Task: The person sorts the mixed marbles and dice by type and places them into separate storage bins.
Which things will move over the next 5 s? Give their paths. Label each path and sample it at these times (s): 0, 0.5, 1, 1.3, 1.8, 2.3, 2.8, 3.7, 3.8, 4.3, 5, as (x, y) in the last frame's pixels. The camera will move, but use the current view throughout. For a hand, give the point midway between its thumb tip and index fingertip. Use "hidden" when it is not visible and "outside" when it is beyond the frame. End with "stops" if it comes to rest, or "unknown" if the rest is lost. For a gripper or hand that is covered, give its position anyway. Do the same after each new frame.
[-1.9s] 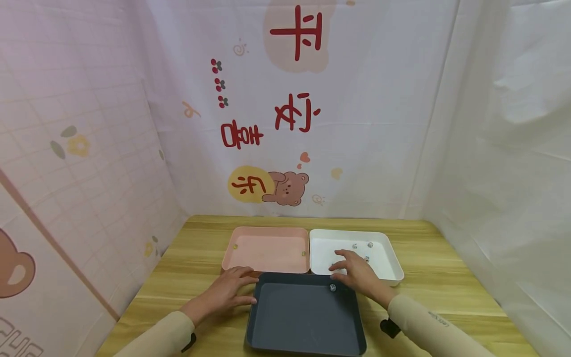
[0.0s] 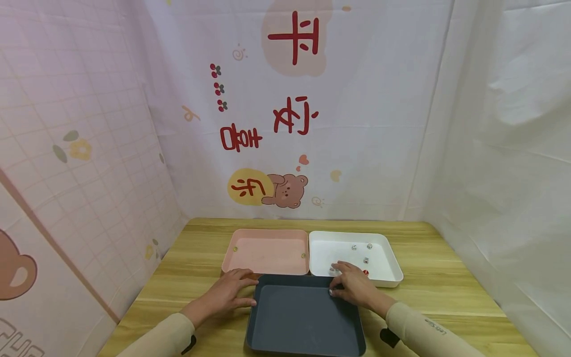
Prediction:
white die: (332, 291) (330, 283) (330, 278) (332, 274) (339, 269) (347, 265) (349, 255) (345, 267) stops
right hand: (333, 294) (332, 287) (332, 282) (334, 278) (342, 272) (349, 267) (351, 258) (352, 251) (352, 251) (351, 256) (353, 269)

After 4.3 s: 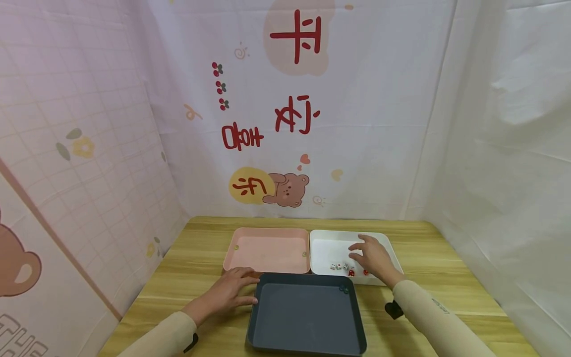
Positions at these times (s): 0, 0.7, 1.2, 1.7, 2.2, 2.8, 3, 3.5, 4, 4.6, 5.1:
left hand: (258, 293) (257, 293) (259, 290) (276, 285) (312, 282) (331, 284) (332, 285) (339, 290) (344, 292) stops
right hand: (352, 255) (354, 268) (356, 282) (357, 286) stops

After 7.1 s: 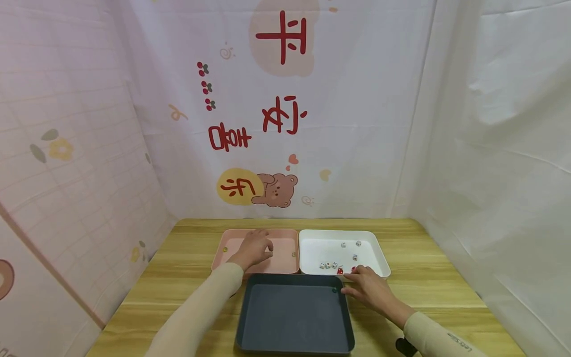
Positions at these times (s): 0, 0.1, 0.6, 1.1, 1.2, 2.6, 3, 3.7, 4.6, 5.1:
purple glass marble: (271, 251) (271, 251) (287, 270) stops
green glass marble: (335, 290) (335, 290) (335, 290) (335, 290) (335, 290) (335, 290) (334, 289) (333, 289) (332, 288) (318, 275)
left hand: (272, 256) (272, 255) (273, 251) (287, 254) (290, 254) (336, 290) (335, 291) (335, 294) (333, 292) (319, 277)

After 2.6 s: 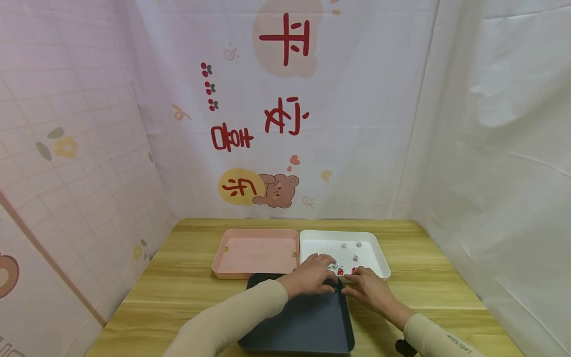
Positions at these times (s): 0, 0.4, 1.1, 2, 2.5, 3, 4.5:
green glass marble: (335, 290) (335, 289) (334, 289) (333, 288) (318, 275) (291, 257) (286, 261)
left hand: (336, 290) (336, 291) (335, 295) (333, 292) (320, 277) (292, 262) (271, 257)

